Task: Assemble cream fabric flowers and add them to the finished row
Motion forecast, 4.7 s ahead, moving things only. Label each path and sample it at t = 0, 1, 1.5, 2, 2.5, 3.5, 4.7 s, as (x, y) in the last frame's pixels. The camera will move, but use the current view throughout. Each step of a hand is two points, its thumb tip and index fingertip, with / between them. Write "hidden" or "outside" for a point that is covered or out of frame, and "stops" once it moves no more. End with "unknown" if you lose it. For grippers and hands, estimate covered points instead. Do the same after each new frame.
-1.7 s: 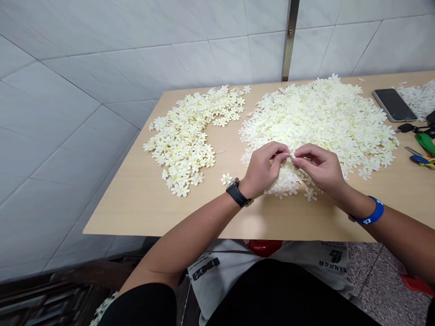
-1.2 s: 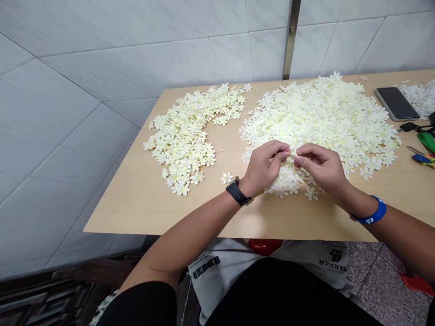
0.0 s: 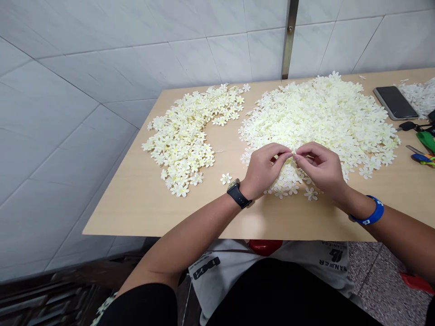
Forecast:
left hand: (292, 153)/(291, 157) (289, 152)/(289, 159) (288, 152)/(287, 157) (294, 155)/(292, 157) (287, 153)/(290, 157) (291, 153)/(289, 155) (281, 149)/(280, 149)
right hand: (294, 157)/(295, 159) (292, 158)/(295, 159) (292, 156)/(295, 158) (294, 155)/(296, 158) (295, 155)/(295, 158) (300, 151)/(301, 154) (299, 149)/(301, 154)

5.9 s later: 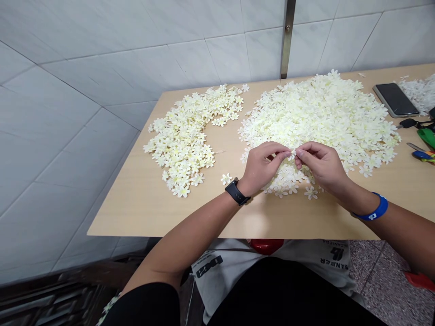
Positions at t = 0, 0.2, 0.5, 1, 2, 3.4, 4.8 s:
cream fabric flower: (293, 154) (293, 153) (293, 151) (294, 149) (294, 154) (286, 147) hidden
left hand: (291, 152)/(290, 156) (292, 152)/(291, 157) (285, 143)/(281, 149) (283, 146)/(285, 142) (291, 153)/(293, 156) (283, 156)/(283, 141) (286, 144)/(276, 123)
right hand: (293, 151)/(296, 157) (294, 151)/(297, 156) (297, 149)/(300, 153) (301, 148)/(302, 152) (294, 152)/(296, 158) (291, 155)/(287, 143) (305, 146)/(318, 109)

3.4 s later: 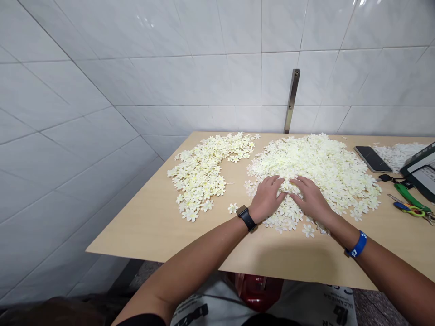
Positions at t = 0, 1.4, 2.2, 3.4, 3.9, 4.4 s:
cream fabric flower: hidden hidden hidden (294, 240) (295, 272) (296, 312)
left hand: (284, 192)/(285, 180) (287, 183)/(280, 166) (235, 160)/(238, 159) (300, 251)/(308, 250) (269, 264)/(274, 265) outside/(304, 325)
right hand: (291, 192)/(288, 182) (302, 186)/(310, 160) (306, 184)/(302, 173) (311, 196)/(299, 189) (275, 316)/(268, 319) outside/(309, 319)

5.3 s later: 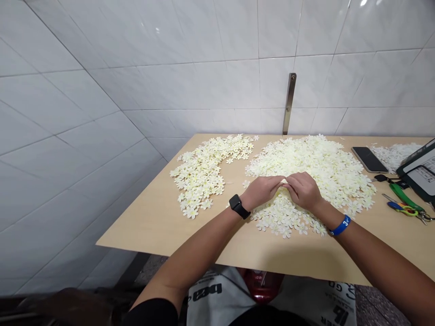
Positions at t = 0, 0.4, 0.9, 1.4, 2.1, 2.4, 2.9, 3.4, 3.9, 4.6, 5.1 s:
cream fabric flower: (284, 182) (281, 191) (287, 182) (290, 183) (285, 179) (288, 182) (282, 185) (284, 177) (287, 178) (284, 174) (289, 183)
left hand: (281, 183)/(283, 182) (294, 197)/(272, 197) (287, 183)/(289, 188) (289, 180)/(278, 192) (289, 174)/(279, 188) (288, 175)/(282, 188) (284, 171)/(284, 181) (282, 176)/(280, 180) (286, 177)/(274, 187) (284, 176)/(284, 176) (286, 181)/(285, 185)
right hand: (285, 183)/(284, 184) (285, 189)/(284, 196) (288, 182)/(290, 188) (288, 176)/(296, 191) (289, 169)/(294, 184) (289, 170)/(293, 185) (286, 177)/(294, 189) (287, 179)/(287, 184) (282, 177)/(288, 188) (284, 174)/(287, 179) (286, 185)/(291, 185)

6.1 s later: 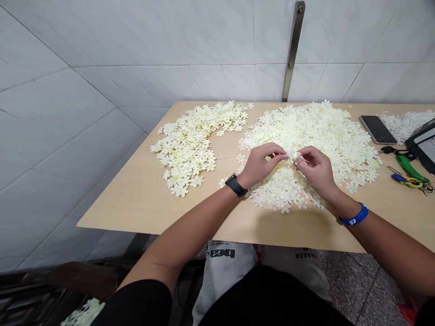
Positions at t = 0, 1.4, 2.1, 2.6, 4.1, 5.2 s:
left hand: (290, 156)/(286, 159) (280, 149)/(279, 150) (284, 153)/(287, 158) (287, 155)/(288, 158) (292, 158)/(287, 161) (289, 156)/(288, 159)

